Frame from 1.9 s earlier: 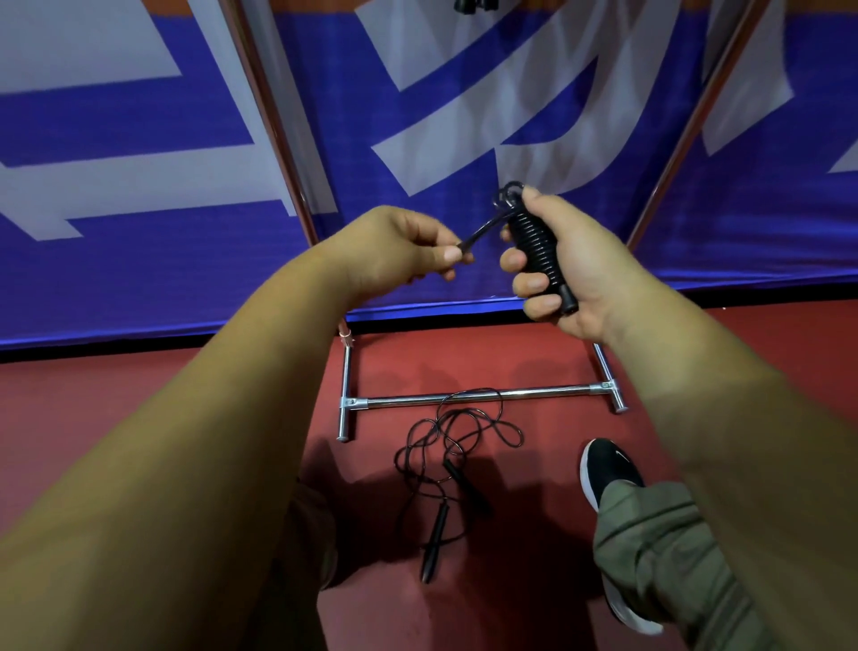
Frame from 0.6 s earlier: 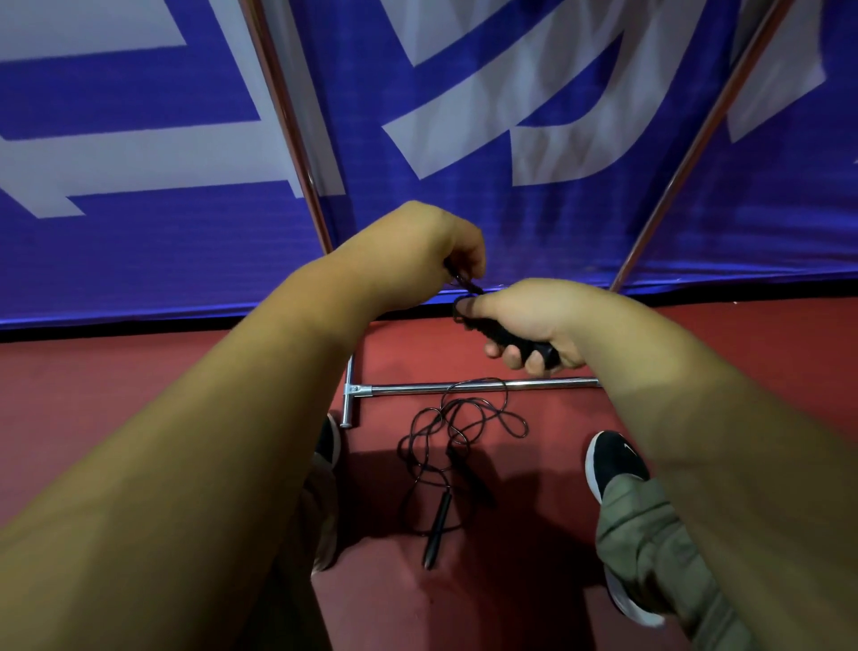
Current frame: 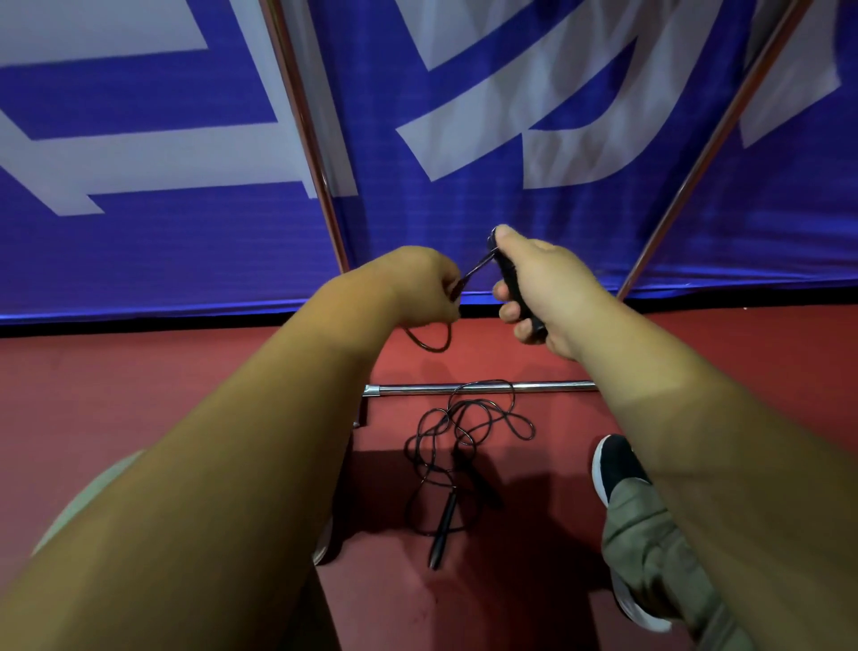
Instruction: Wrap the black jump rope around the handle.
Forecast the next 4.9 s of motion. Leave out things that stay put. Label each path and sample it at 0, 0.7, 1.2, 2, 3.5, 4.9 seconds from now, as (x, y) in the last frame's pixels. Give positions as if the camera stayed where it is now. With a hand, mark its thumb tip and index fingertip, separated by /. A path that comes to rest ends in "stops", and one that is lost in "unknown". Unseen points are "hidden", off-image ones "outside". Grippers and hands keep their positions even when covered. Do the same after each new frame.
black jump rope: (516, 285) (531, 264) (537, 259) (554, 245) (538, 248) (511, 314)
left hand: (454, 305)/(445, 304) (494, 285)/(469, 306) (477, 213)/(463, 248) (478, 213)/(492, 234) (487, 242)/(489, 248) (457, 283)/(480, 285)
right hand: (499, 227)/(492, 255) (522, 207)/(511, 235) (532, 202)/(520, 227) (553, 189)/(534, 216) (535, 188)/(517, 216) (472, 267)/(471, 327)

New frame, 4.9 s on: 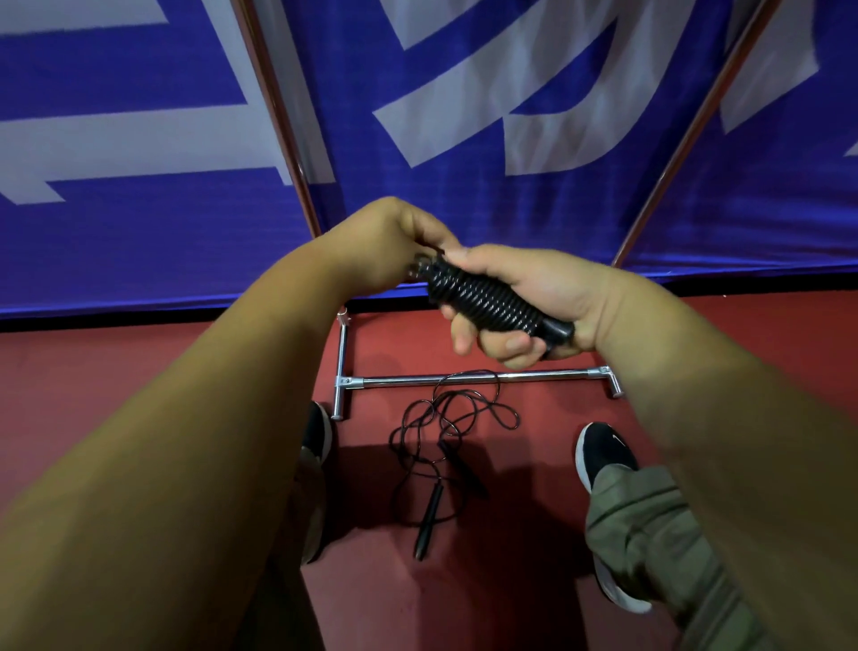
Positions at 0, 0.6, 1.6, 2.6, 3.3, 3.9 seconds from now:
black jump rope: (489, 302) (471, 332) (493, 299) (497, 272) (507, 265) (485, 273)
left hand: (435, 271)/(458, 273) (463, 272)/(475, 260) (467, 229)/(448, 275) (459, 205)/(452, 242) (468, 226)/(456, 232) (437, 291)/(431, 283)
right hand: (448, 253)/(448, 316) (422, 305)/(450, 349) (452, 280)/(460, 284) (471, 263)/(468, 258) (480, 244)/(479, 253) (452, 241)/(453, 260)

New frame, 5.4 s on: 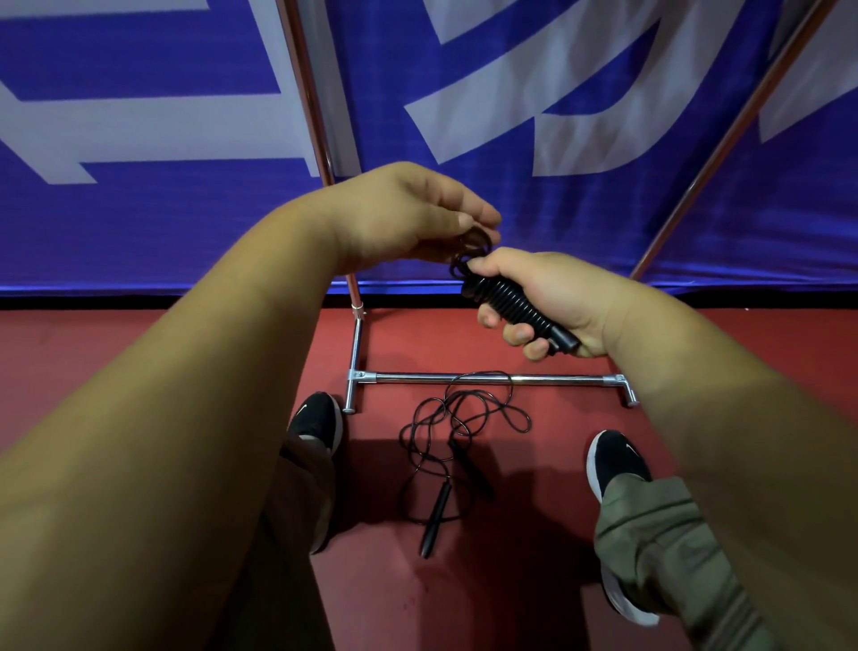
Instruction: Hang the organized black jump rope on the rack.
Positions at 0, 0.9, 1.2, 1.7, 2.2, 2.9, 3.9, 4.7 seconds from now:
black jump rope: (516, 306) (518, 289) (512, 288) (516, 275) (509, 267) (530, 266) (463, 185) outside
left hand: (458, 227)/(488, 222) (474, 241)/(483, 232) (473, 238)/(489, 211) (472, 221)/(476, 200) (464, 222)/(465, 218) (489, 204)/(490, 214) (472, 105)/(484, 91) unknown
right hand: (470, 265)/(479, 297) (496, 222)/(471, 268) (493, 226)/(473, 264) (494, 207)/(474, 231) (485, 212)/(473, 242) (495, 252)/(509, 252) (491, 160)/(493, 125) unknown

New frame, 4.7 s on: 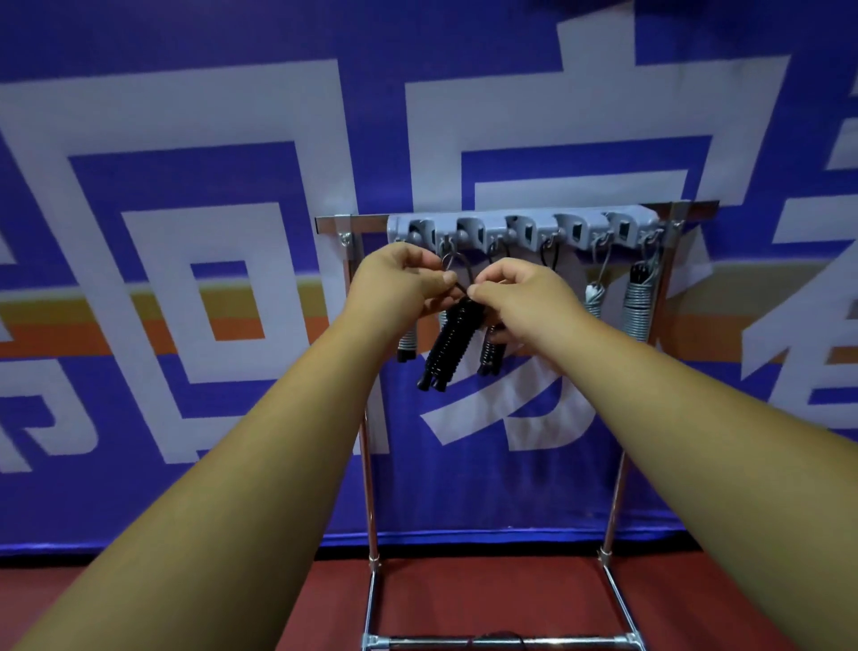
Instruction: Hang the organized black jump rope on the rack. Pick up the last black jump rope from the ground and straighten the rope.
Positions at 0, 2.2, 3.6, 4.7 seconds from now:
black jump rope: (450, 341) hidden hidden (488, 376)
black jump rope: outside outside (475, 646) (522, 526)
left hand: (447, 284)/(436, 273) outside (470, 617)/(467, 608) (414, 556)/(413, 572)
right hand: (472, 292)/(472, 292) outside (480, 640)/(476, 643) (505, 480)/(498, 499)

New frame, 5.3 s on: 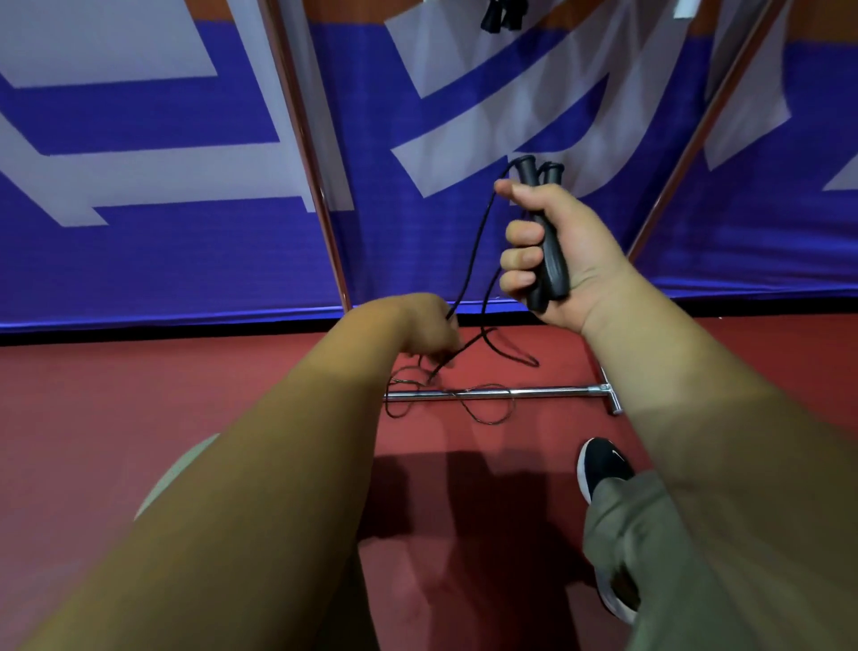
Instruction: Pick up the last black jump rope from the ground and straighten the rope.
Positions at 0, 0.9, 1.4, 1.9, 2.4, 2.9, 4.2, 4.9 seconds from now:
black jump rope: (540, 242) (520, 276) (500, 281) (480, 248) (485, 238) (480, 240) (480, 245) (559, 203)
left hand: (458, 344)/(448, 353) (474, 241)/(485, 202) (454, 224)/(470, 229) (431, 218)/(451, 216) (442, 209)/(465, 212) (451, 222)/(462, 206) (458, 202)/(448, 212) (481, 311)/(488, 328)
right hand: (510, 194)/(498, 191) (478, 250)/(494, 267) (471, 279)/(482, 278) (490, 261)/(496, 256) (482, 261)/(469, 246) (449, 281)/(453, 249) (460, 275)/(457, 273) (526, 203)/(520, 206)

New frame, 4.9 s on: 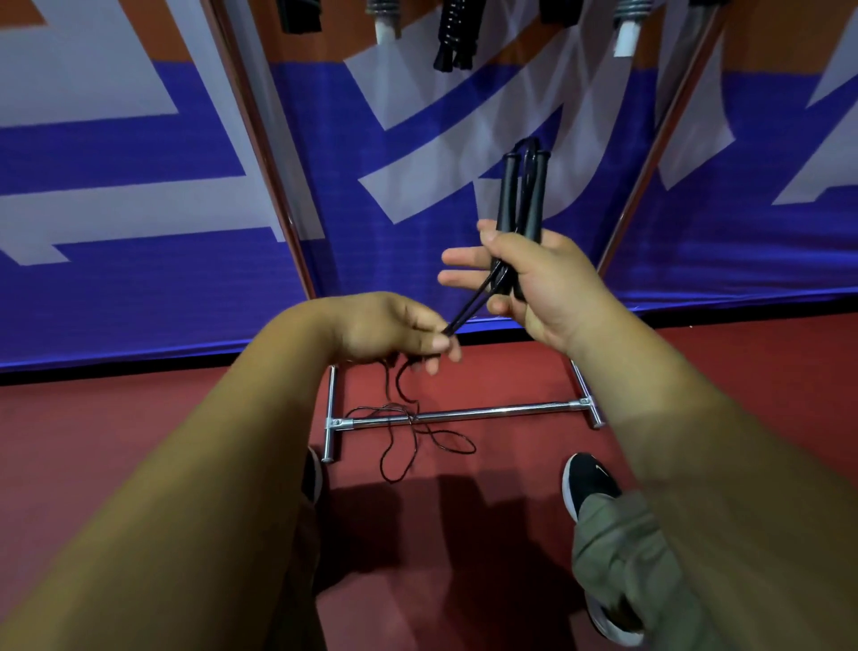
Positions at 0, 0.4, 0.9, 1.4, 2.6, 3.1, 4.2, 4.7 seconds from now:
black jump rope: (519, 231) (468, 282) (442, 388) (513, 285) (503, 278) (503, 262) (462, 329) (464, 371)
left hand: (448, 340)/(457, 356) (413, 293)/(420, 292) (440, 336)/(429, 322) (374, 287)/(355, 294) (485, 295)/(471, 320) (486, 291)/(477, 321) (437, 329)/(454, 327) (456, 329)/(474, 318)
right hand: (485, 233)/(481, 235) (451, 315)/(446, 316) (463, 426)/(454, 412) (511, 316)/(505, 300) (506, 309)/(502, 312) (494, 293)/(500, 275) (465, 365)/(487, 375) (472, 404)/(477, 399)

